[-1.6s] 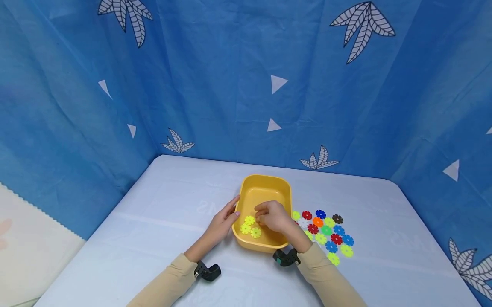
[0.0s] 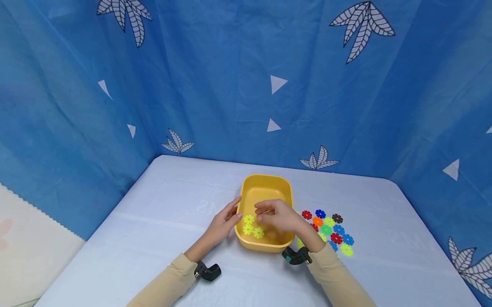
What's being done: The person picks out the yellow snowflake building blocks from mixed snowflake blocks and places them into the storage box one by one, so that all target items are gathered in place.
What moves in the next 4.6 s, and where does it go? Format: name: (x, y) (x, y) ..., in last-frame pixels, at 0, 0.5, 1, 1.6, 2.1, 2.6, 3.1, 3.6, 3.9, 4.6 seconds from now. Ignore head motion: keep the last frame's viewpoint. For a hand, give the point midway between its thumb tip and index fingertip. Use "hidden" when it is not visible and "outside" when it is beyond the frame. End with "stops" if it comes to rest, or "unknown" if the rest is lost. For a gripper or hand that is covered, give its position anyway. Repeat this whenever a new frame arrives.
right hand: (256, 213) (298, 189) (308, 196) (301, 206) (296, 213) (293, 215) stops

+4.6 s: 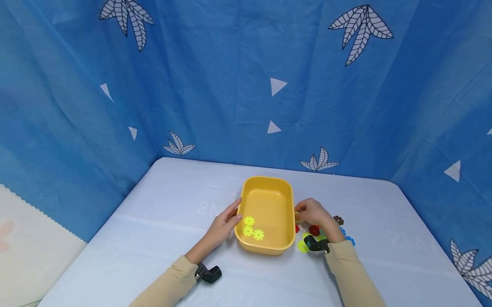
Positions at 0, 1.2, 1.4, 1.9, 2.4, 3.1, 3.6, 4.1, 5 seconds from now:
yellow snowflake block: (298, 214) (303, 198) (296, 199) (276, 207) (262, 214) (261, 219) (262, 220) (258, 224) (257, 224)
right hand: (293, 219) (302, 196) (294, 197) (274, 205) (261, 214) (258, 221) (260, 221) (262, 218) (256, 221)

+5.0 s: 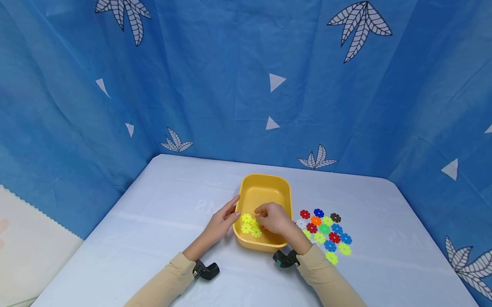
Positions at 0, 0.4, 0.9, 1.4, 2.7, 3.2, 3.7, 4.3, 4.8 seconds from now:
right hand: (254, 218) (254, 219) (253, 218) (260, 210) (348, 235) (351, 244) (348, 248) (343, 251) (346, 252)

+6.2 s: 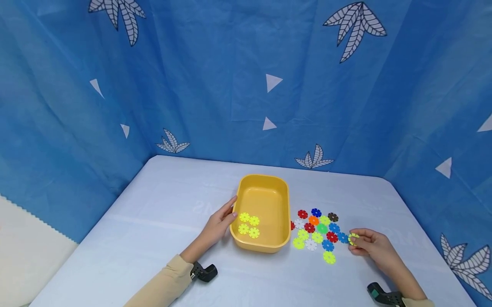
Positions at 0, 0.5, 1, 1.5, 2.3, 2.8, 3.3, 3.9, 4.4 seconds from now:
yellow snowflake block: (354, 240) (349, 233) (331, 206) (299, 185) (259, 184) (251, 190) (252, 195) (248, 197) (249, 199)
right hand: (353, 239) (349, 231) (330, 204) (299, 181) (259, 182) (251, 188) (250, 194) (250, 192) (252, 189)

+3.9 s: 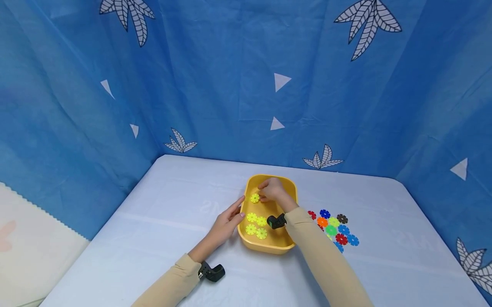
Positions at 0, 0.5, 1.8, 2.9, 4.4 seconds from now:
right hand: (257, 192) (260, 189) (274, 180) (336, 193) (339, 216)

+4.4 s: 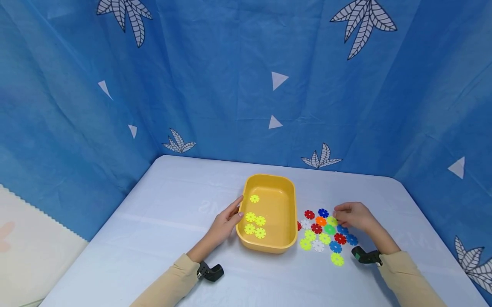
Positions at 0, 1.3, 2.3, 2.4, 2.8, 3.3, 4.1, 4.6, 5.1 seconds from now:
yellow snowflake block: (332, 221) (330, 218) (331, 216) (331, 215) (336, 211) (336, 211) (329, 203) (307, 188) (284, 185)
right hand: (336, 215) (330, 221) (329, 220) (329, 219) (334, 215) (335, 214) (328, 202) (305, 186) (282, 183)

